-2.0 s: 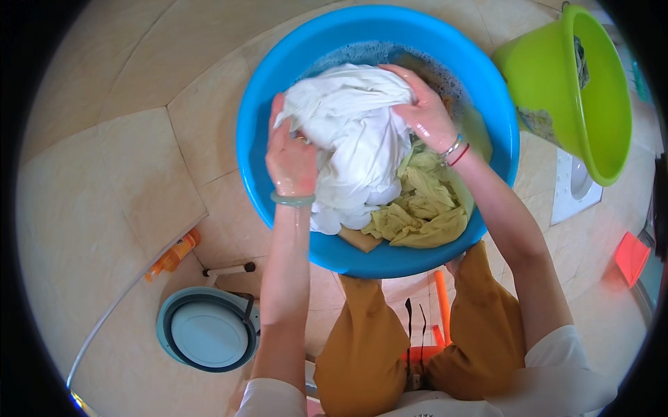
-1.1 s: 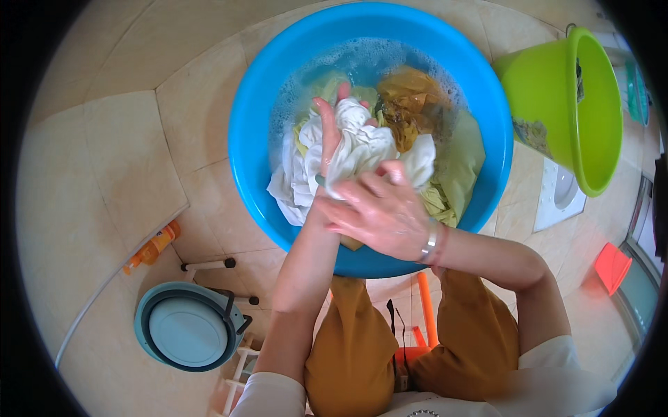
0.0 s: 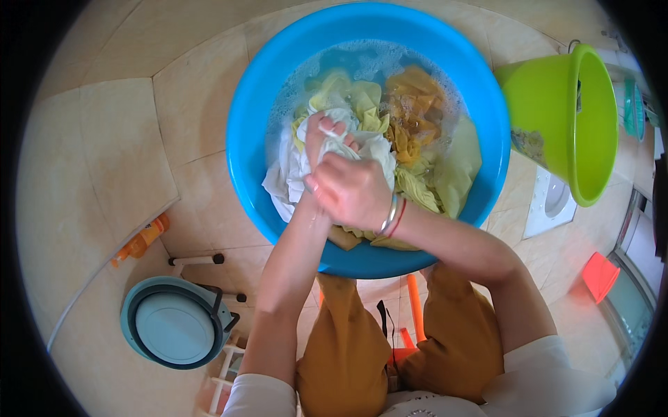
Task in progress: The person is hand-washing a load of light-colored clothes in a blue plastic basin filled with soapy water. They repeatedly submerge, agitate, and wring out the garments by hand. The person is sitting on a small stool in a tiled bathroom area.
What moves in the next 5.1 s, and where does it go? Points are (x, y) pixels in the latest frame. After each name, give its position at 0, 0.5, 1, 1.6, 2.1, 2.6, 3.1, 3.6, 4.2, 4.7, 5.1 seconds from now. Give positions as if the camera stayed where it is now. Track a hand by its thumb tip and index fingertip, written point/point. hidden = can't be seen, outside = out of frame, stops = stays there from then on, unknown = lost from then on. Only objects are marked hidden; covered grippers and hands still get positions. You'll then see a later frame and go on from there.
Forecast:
white shirt with pale yellow sleeves: (355, 141) (349, 134) (355, 134) (365, 147) (340, 134) (369, 153) (373, 138) (381, 127) (373, 135) (372, 138) (373, 154)
left hand: (324, 119)/(333, 124) (314, 92)/(333, 87) (329, 116)/(334, 121) (336, 143)/(333, 104) (251, 134)/(243, 98) (320, 151)/(319, 132) (321, 93)/(340, 80) (334, 115)/(342, 122) (315, 115)/(322, 129) (323, 122)/(329, 135) (343, 154)/(349, 169)
right hand: (315, 163)/(330, 166) (334, 163)/(339, 148) (324, 137)/(338, 140) (355, 122)/(344, 107) (413, 190)/(413, 139) (418, 175)/(408, 137) (326, 202)/(317, 191) (340, 129)/(349, 132) (308, 176)/(320, 171) (309, 179)/(321, 176) (376, 186)/(384, 185)

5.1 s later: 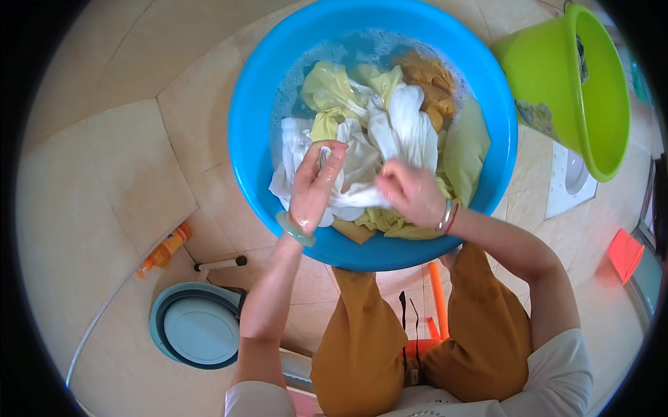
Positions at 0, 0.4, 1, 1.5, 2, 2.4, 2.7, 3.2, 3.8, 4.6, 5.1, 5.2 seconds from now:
white shirt with pale yellow sleeves: (371, 146) (382, 148) (407, 132) (354, 134) (357, 129) (362, 121) (378, 139) (379, 139) (369, 142) (365, 124) (356, 126) (373, 140)
left hand: (340, 150)/(349, 163) (366, 147)/(364, 138) (373, 166)/(358, 150) (283, 109)/(312, 102) (322, 98)/(352, 97) (345, 115)/(359, 107) (359, 113)/(373, 114) (366, 117)/(378, 120) (361, 121)/(377, 120) (345, 103)/(370, 104) (365, 124)/(380, 143) (403, 127)/(417, 141)
right hand: (378, 178)/(386, 176) (387, 95)/(393, 82) (517, 60)/(502, 34) (381, 113)/(385, 91) (340, 164)/(342, 158) (339, 142)/(350, 146) (367, 101)/(374, 106) (370, 96)/(380, 107) (366, 112)/(373, 118) (350, 158)/(356, 157) (367, 144)/(371, 136) (411, 96)/(420, 108)

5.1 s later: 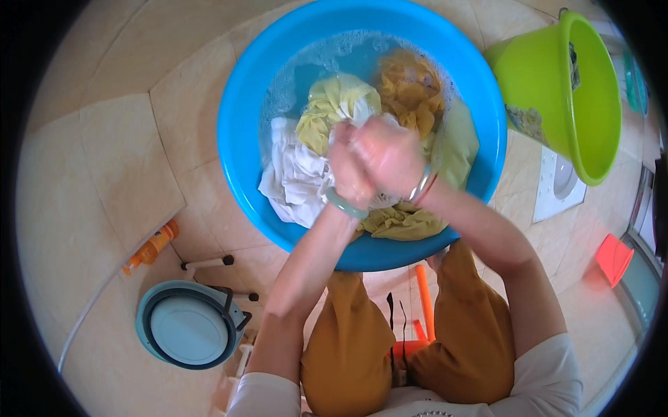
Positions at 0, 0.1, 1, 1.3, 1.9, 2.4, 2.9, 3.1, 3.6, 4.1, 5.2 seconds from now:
white shirt with pale yellow sleeves: (350, 125) (365, 139) (365, 135) (380, 144) (386, 148) (384, 151) (385, 151) (380, 147) (384, 150) (371, 142) (335, 92)
left hand: (359, 123)/(372, 142) (396, 127)/(409, 142) (291, 83)/(311, 74) (329, 90)/(352, 96) (325, 106)/(335, 112) (326, 110)/(337, 115) (328, 110)/(340, 112) (342, 110)/(361, 105) (332, 105)/(344, 116) (368, 146)/(352, 116) (323, 96)/(293, 68)
right hand: (360, 143)/(364, 135) (405, 98)/(413, 110) (362, 124)/(365, 84) (321, 173)/(328, 166) (326, 127)/(338, 129) (327, 126)/(338, 125) (324, 142)/(337, 141) (360, 78)/(367, 95) (344, 108)/(355, 113) (409, 122)/(420, 117) (368, 88)/(354, 52)

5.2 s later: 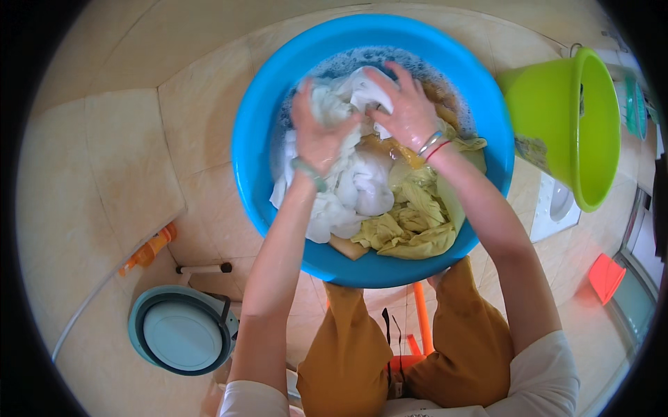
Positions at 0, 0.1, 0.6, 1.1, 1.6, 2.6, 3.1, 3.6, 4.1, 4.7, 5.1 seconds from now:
white shirt with pale yellow sleeves: (353, 109) (360, 113) (356, 118) (367, 131) (374, 145) (362, 139) (371, 150) (386, 144) (421, 138) (376, 121) (371, 132)
left hand: (340, 112)/(313, 81) (352, 119)/(338, 85) (338, 88)/(351, 83) (329, 96)/(373, 98) (346, 126)/(357, 122) (342, 110)/(363, 102) (340, 124)/(357, 118) (379, 175)/(383, 130) (356, 150)/(347, 117) (351, 134)/(344, 101) (315, 97)/(346, 93)
right hand: (385, 108)/(374, 70) (382, 118)/(363, 91) (344, 130)/(342, 104) (308, 199)/(310, 174) (377, 88)/(381, 90) (311, 208)/(312, 196) (361, 127)/(366, 122) (418, 163)/(420, 132) (449, 135)/(447, 94) (366, 123)/(356, 93) (355, 155)/(346, 139)

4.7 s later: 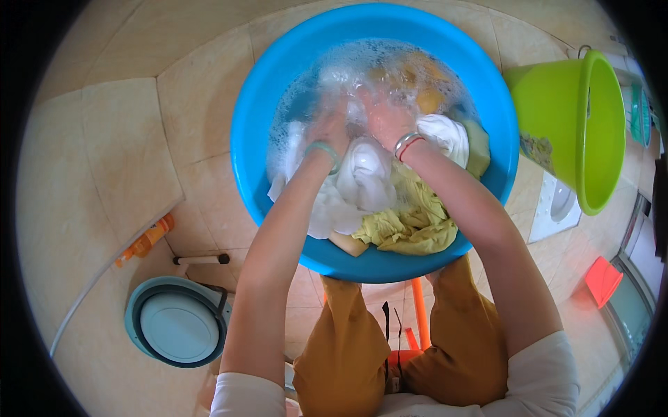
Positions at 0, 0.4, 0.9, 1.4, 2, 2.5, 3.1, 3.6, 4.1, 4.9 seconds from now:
white shirt with pale yellow sleeves: (376, 115) (371, 126) (374, 136) (381, 139) (359, 115) (365, 132) (383, 136) (359, 113) (370, 115) (384, 135)
left hand: (350, 127)/(343, 93) (314, 89)/(346, 85) (335, 104)/(365, 97) (341, 113)/(348, 109) (331, 96)/(322, 85) (311, 78)/(357, 78) (331, 115)/(347, 106) (332, 113)/(304, 92) (325, 87)/(334, 80) (331, 101)/(360, 107)
right hand: (366, 116)/(355, 85) (354, 150)/(345, 133) (319, 195)/(318, 176) (385, 100)/(388, 98) (367, 100)/(357, 81) (345, 205)/(320, 188) (339, 140)/(348, 135) (381, 106)/(374, 82) (355, 130)/(343, 122) (329, 168)/(342, 159)

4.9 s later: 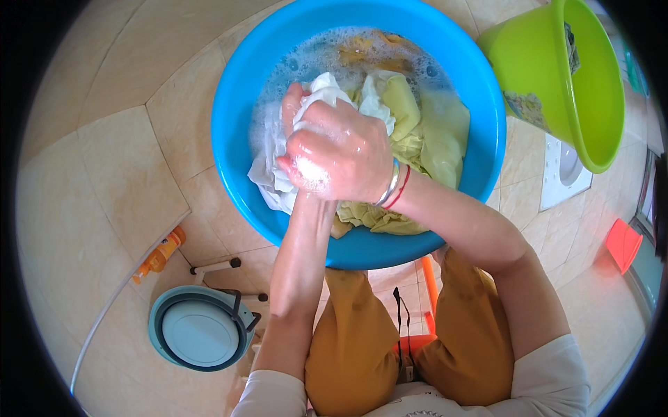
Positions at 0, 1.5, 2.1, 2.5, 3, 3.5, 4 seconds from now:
white shirt with pale yellow sleeves: (344, 117) (328, 120) (344, 123) (352, 132) (336, 106) (330, 118) (347, 115)
left hand: (290, 95)/(318, 95) (261, 90)/(305, 71) (291, 101)/(321, 92) (311, 106)/(330, 105) (303, 92)/(283, 89) (291, 77)/(322, 71) (293, 92)/(316, 80)
right hand: (293, 158)/(301, 147) (295, 205)/(280, 189) (302, 161)/(314, 154) (336, 101)/(338, 96) (347, 98)/(331, 79) (304, 201)/(296, 194) (298, 137)/(304, 132)

